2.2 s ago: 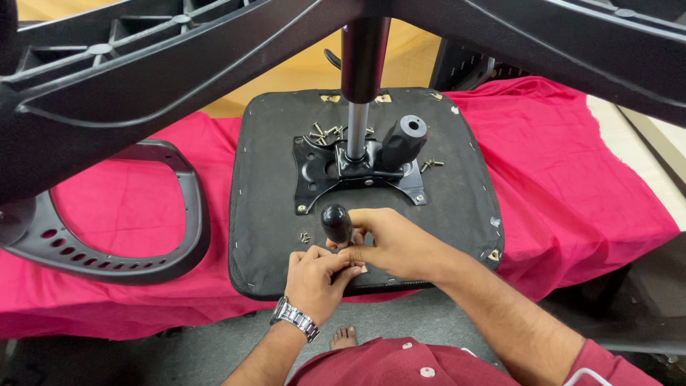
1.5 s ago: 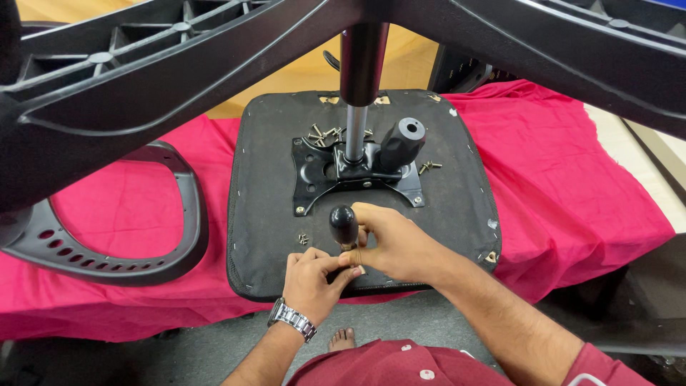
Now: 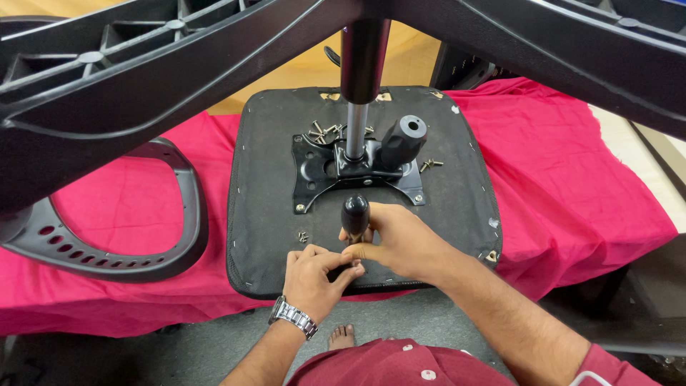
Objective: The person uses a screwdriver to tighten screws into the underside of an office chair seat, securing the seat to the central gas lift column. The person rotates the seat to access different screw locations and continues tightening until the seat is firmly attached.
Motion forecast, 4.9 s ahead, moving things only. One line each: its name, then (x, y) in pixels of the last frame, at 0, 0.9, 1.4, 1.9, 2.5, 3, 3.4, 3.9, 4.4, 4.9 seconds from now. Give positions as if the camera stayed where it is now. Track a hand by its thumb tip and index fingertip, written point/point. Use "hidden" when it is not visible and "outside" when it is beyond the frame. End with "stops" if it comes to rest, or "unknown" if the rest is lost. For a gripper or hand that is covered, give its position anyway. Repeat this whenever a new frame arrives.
black-handled screwdriver: (355, 227) (344, 233) (340, 233) (337, 239) (342, 230) (347, 232) (341, 234) (335, 235) (343, 229) (340, 232)
right hand: (347, 259)/(348, 241) (336, 265)/(344, 241) (339, 263)/(344, 239) (333, 270)/(335, 233) (337, 267)/(331, 240) (343, 261)/(338, 246) (345, 265)/(343, 244) (343, 262)/(330, 232) (343, 259)/(335, 241) (344, 259)/(337, 240)

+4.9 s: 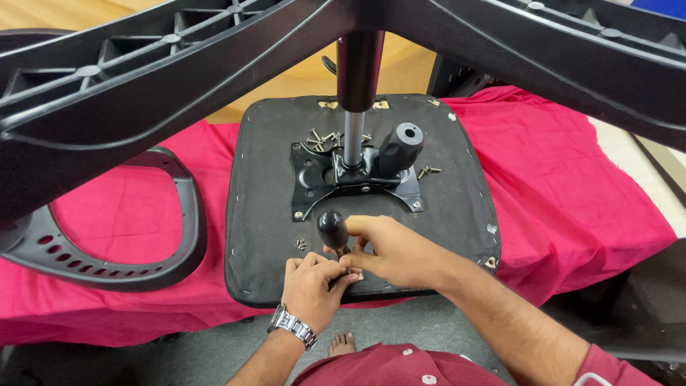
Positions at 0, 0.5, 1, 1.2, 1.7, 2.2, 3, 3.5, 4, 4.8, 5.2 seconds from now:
black-handled screwdriver: (337, 239) (331, 237) (394, 202) (415, 213) (427, 245) (436, 246) (449, 248) (424, 242) (441, 199) (438, 185) (447, 190)
left hand: (355, 276)/(353, 274) (356, 280)/(349, 274) (349, 280)/(343, 275) (350, 282)/(349, 277) (348, 280)/(347, 277) (295, 244)/(296, 238) (310, 258)/(314, 252) (311, 246)/(319, 243) (322, 236)/(328, 235) (324, 238)/(328, 237) (333, 240)/(339, 239)
right hand: (341, 266)/(334, 247) (341, 264)/(331, 236) (390, 215)/(386, 209) (406, 225)/(409, 229) (413, 251)/(420, 261) (420, 244)/(424, 255) (430, 248)/(440, 258) (409, 246)/(417, 257) (426, 192)/(423, 193) (423, 185)/(426, 179) (427, 191)/(436, 190)

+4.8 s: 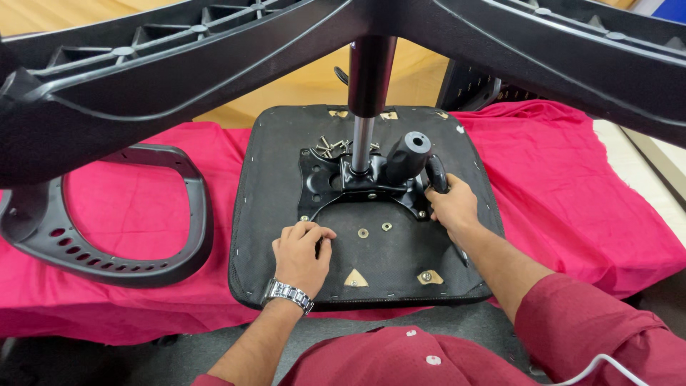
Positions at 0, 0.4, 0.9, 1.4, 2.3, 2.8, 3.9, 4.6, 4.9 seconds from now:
black-handled screwdriver: (443, 193) (452, 198) (477, 253) (457, 243) (430, 244) (428, 244) (425, 246) (432, 242) (457, 247)
metal bolt: hidden hidden (455, 254) (426, 238) hidden hidden hidden hidden (421, 211)
left hand: (328, 241)/(332, 239) (337, 243)/(343, 242) (413, 266)/(416, 260) (410, 283)/(416, 273) (314, 161)/(323, 140) (306, 156)/(314, 145) (320, 149)/(303, 140) (324, 147)/(317, 148) (355, 198)/(344, 198)
right hand: (427, 192)/(431, 187) (432, 198)/(440, 198) (455, 249)/(456, 247) (439, 238)/(440, 237) (417, 246)/(415, 237) (413, 246)/(409, 241) (410, 245)/(406, 241) (417, 244)/(414, 240) (436, 240)/(437, 239)

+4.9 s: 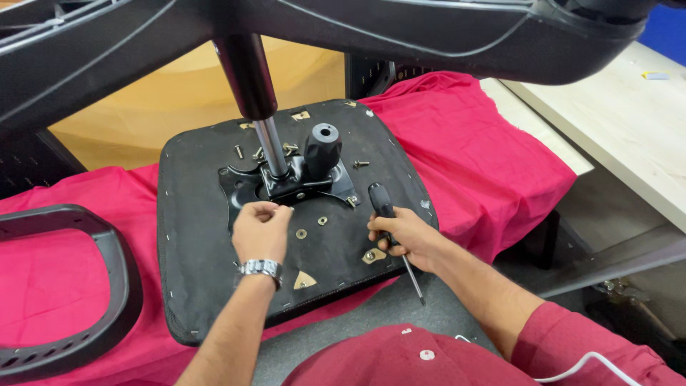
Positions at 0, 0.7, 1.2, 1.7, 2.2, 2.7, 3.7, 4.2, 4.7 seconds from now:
black-handled screwdriver: (390, 225) (453, 231) (450, 231) (426, 231) (399, 238) (392, 238) (386, 238) (389, 236) (408, 229)
metal bolt: (289, 209) (370, 222) (425, 230) (401, 234) (369, 244) (363, 243) (358, 243) (361, 243) (377, 227)
small metal washer: (322, 221) (322, 221) (322, 221) (322, 221) (322, 221) (322, 221) (322, 221) (341, 227) (373, 227)
left hand: (285, 206)/(275, 209) (395, 240)/(398, 230) (396, 237)/(402, 233) (349, 230)/(361, 224) (357, 253)/(361, 244) (299, 238)/(296, 226) (321, 226)/(323, 216) (340, 230)/(338, 228) (370, 227)/(369, 225)
right hand: (370, 224)/(371, 223) (432, 220)/(429, 224) (430, 224)/(429, 232) (405, 226)/(403, 231) (378, 239)/(380, 245) (372, 240)/(372, 243) (366, 242)/(366, 243) (367, 236)/(369, 243) (385, 223)/(384, 226)

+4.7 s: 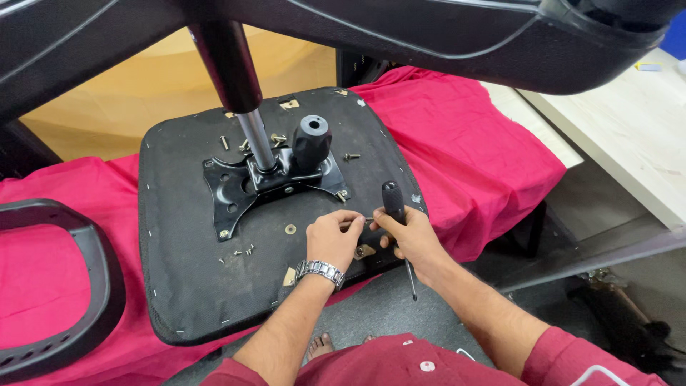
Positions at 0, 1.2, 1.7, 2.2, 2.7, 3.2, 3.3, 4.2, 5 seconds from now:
black-handled screwdriver: (399, 222) (432, 233) (436, 229) (443, 210) (466, 181) (441, 177) (443, 178) (427, 184) (423, 178)
metal bolt: (368, 219) (410, 214) (411, 220) (411, 220) (412, 220) (410, 219) (409, 219) (416, 216) (416, 219)
left hand: (361, 218)/(360, 217) (399, 224)/(407, 218) (404, 222)/(406, 216) (410, 223)/(409, 216) (410, 220)/(412, 216) (411, 224)/(411, 215) (411, 222)/(411, 214) (417, 222)/(415, 216) (418, 228)/(413, 220)
right hand: (376, 215)/(375, 218) (409, 220)/(407, 227) (413, 211)/(414, 227) (434, 192)/(431, 204) (465, 169)/(472, 163) (428, 181)/(439, 157) (428, 179)/(438, 158) (416, 198)/(412, 188) (415, 202)/(409, 189)

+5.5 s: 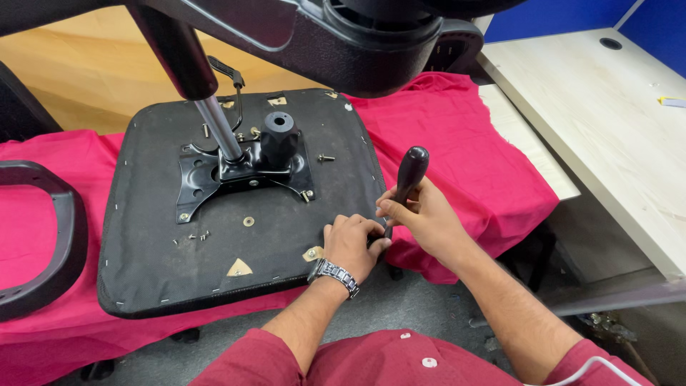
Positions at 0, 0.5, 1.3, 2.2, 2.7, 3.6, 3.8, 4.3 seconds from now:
right hand: (386, 202)/(392, 193) (384, 205)/(382, 189) (385, 205)/(379, 194) (375, 210)/(380, 193) (382, 202)/(378, 194) (378, 212)/(387, 203) (385, 208)/(381, 195) (381, 210)/(380, 204)

